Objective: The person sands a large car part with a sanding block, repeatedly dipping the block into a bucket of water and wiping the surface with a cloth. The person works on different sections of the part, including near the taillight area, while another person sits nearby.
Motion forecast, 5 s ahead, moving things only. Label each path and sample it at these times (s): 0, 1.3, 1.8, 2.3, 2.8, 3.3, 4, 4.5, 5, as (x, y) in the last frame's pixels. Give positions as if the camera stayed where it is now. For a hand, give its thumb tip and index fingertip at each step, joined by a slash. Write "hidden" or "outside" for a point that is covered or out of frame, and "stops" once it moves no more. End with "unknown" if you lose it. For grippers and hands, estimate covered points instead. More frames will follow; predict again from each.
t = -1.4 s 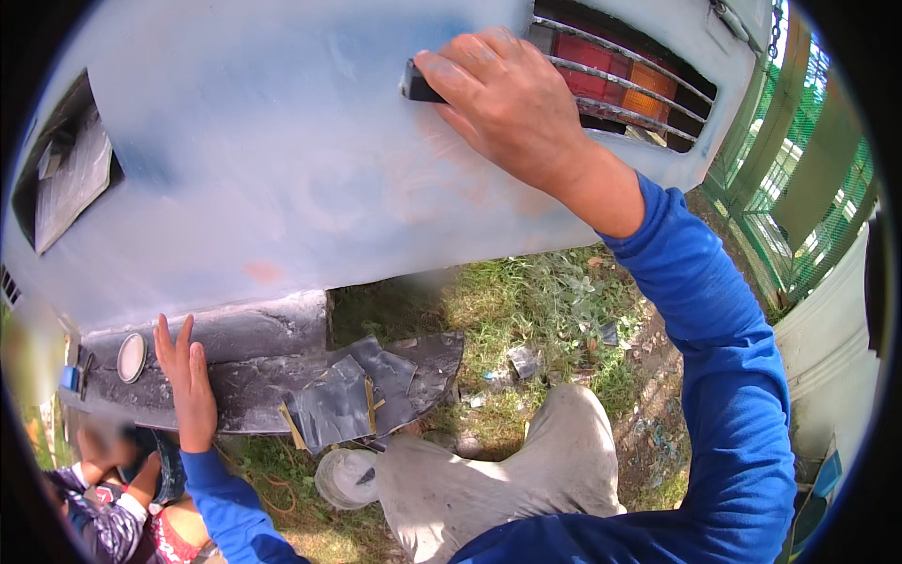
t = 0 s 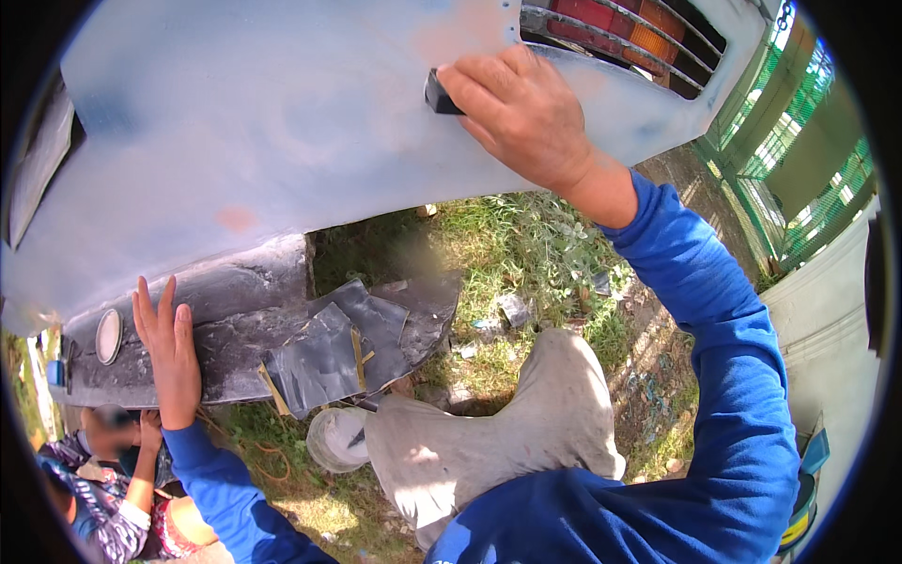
black sanding block: (443, 92) (527, 69) (466, 110) (565, 78) (640, 90) (539, 70) (569, 99) (513, 87) (511, 184)
right hand: (471, 104)/(451, 80) (509, 101)/(525, 67) (483, 119)/(500, 89) (554, 86)/(579, 68) (621, 84)/(644, 82) (544, 82)/(575, 65) (572, 102)/(594, 89) (525, 99)/(531, 86) (523, 201)/(519, 177)

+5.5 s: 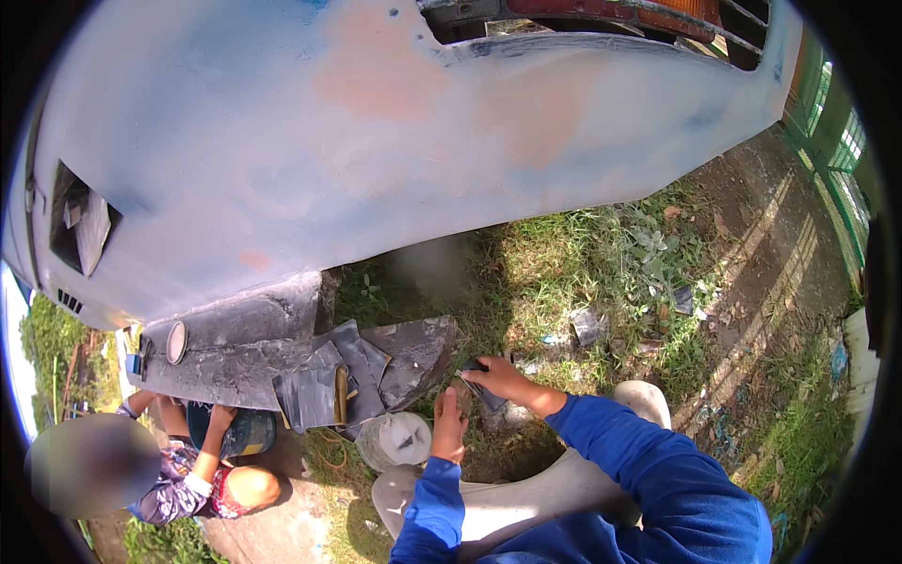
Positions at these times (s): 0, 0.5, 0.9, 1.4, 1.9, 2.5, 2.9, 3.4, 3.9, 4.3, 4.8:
black sanding block: (482, 382) (451, 376) (485, 381) hidden hidden (471, 406) (469, 397) (476, 389) (483, 383) stops
small folded dark sandpaper piece: (406, 441) (406, 441) (374, 448) (314, 456) (363, 98) (330, 122) (399, 122) (301, 128) (366, 86) (325, 88) (354, 70)
left hand: (445, 395)/(452, 393) (386, 436)/(379, 439) (419, 451)/(415, 453) (318, 460)/(314, 451) (345, 105)/(355, 84) (305, 126)/(331, 104) (367, 114)/(395, 100) (293, 131)/(297, 117) (366, 86)/(352, 79) (341, 85)/(313, 89) (365, 67)/(334, 76)
right hand: (464, 374)/(471, 376) (447, 384)/(456, 370) (487, 392)/(494, 374) (504, 394)/(497, 386) (482, 406)/(469, 388) (482, 407)/(478, 400) (485, 401)/(483, 398) (484, 396)/(475, 388) (492, 392)/(491, 384) stops

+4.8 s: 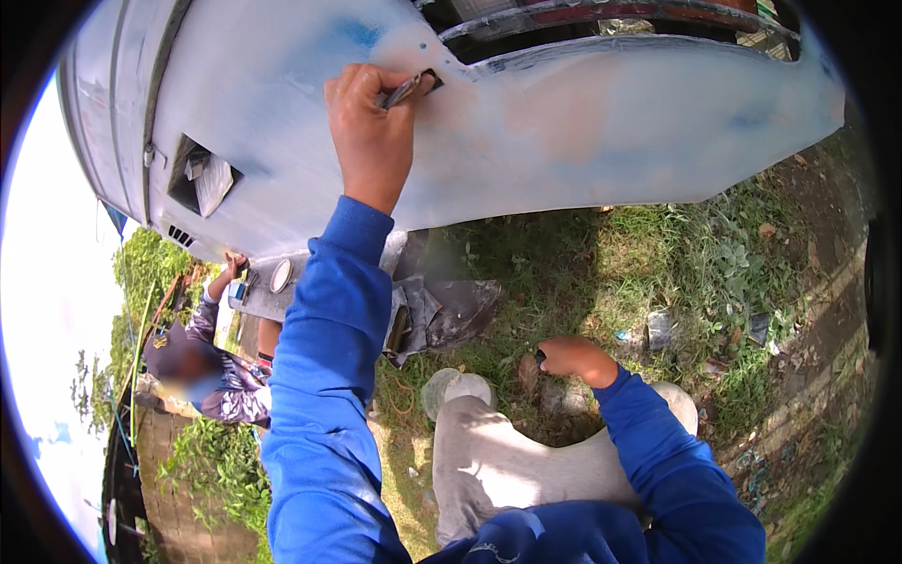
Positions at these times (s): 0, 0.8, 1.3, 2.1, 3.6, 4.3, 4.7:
small folded dark sandpaper piece: (409, 89) (430, 73) (459, 66) (486, 47) (471, 61) (461, 66) (388, 34)
left hand: (423, 83)/(398, 92) (438, 81)/(422, 74) (445, 89)/(451, 74) (460, 63)/(480, 40) (449, 75)/(473, 56) (436, 78)/(457, 58) (371, 63)/(385, 31)

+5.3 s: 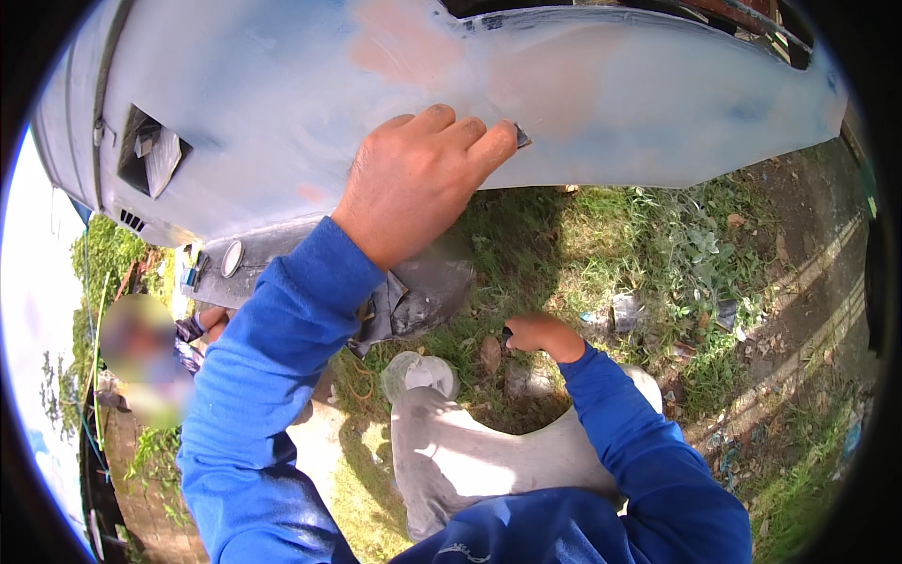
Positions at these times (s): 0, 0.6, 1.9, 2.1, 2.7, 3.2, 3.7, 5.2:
black sanding block: (507, 336) (535, 318) (563, 321) (538, 309) (539, 310) (546, 323) (569, 281) (521, 302)
small folded dark sandpaper piece: (519, 137) (523, 317) (526, 297) (519, 301) (525, 298) (550, 300) (508, 301) (511, 293)
left hand: (465, 154)/(498, 134) (514, 311)/(523, 310) (512, 307)/(512, 302) (506, 310)/(507, 304) (533, 322)/(532, 292) (515, 321)/(529, 296) (499, 302)/(505, 304) (502, 291)/(510, 285)
right hand: (509, 346)/(514, 336) (538, 317)/(531, 309) (544, 298)/(544, 294) (529, 304)/(533, 274) (543, 287)/(536, 276) (561, 283)/(547, 284) (566, 266)/(565, 254) (517, 307)/(529, 273)

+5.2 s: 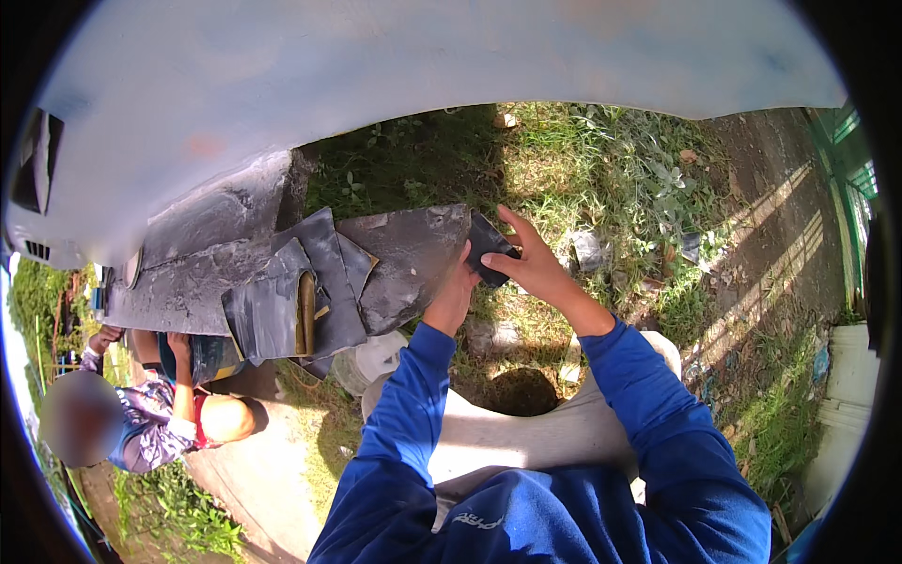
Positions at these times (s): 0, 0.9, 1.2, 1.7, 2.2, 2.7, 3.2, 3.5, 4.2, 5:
black sanding block: (490, 252) hidden hidden hidden hidden (261, 132) (263, 125) (267, 119) (305, 70) (361, 121)
small folded dark sandpaper piece: (478, 243) hidden hidden hidden hidden (262, 122) (266, 109) (269, 103) (302, 58) (355, 113)
left hand: (467, 242)/(474, 233) (366, 322)/(354, 308) (397, 369)/(386, 360) (348, 404)/(347, 407) (231, 224)/(263, 231) (245, 133)/(259, 150) (247, 125)/(262, 153) (253, 121)/(264, 155) (298, 73)/(287, 119) (359, 112)/(358, 149)
right hand: (488, 258)/(495, 216) (471, 257)/(466, 241) (445, 293)/(427, 273) (574, 436)/(562, 410) unknown

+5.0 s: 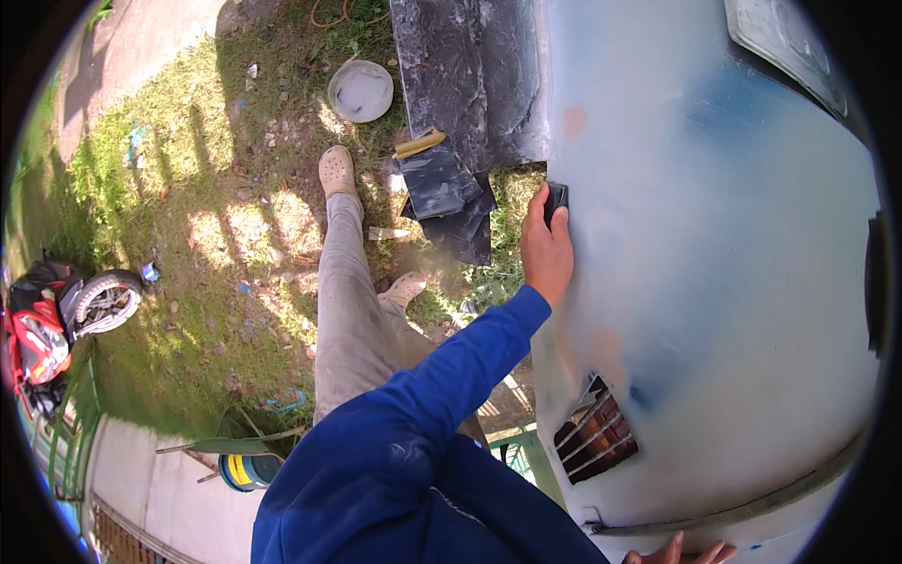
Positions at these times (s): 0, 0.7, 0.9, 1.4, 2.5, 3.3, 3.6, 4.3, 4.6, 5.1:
black sanding block: (557, 203) (567, 210) (569, 139) (567, 115) (367, 122) (418, 146) (424, 152) (435, 134) (414, 107) hidden
small folded dark sandpaper piece: (564, 200) (575, 208) (579, 133) (577, 113) (364, 119) (418, 139) (424, 146) (436, 129) hidden hidden
left hand: (560, 211)/(542, 187) (571, 221)/(554, 194) (576, 144)/(553, 117) (576, 120)/(549, 100) (351, 116)/(367, 118) (411, 136)/(418, 138) (415, 144)/(425, 146) (434, 135)/(442, 131) (408, 92)/(408, 76) (341, 74)/(351, 60)
right hand: (640, 558)/(676, 538) (640, 561)/(687, 529) (638, 560)/(684, 529) (640, 550)/(682, 524) (363, 127)/(376, 112) (408, 150)/(434, 144) (413, 159)/(435, 154) (424, 145)/(442, 133) (403, 119)/(413, 109) (363, 81)/(365, 80)

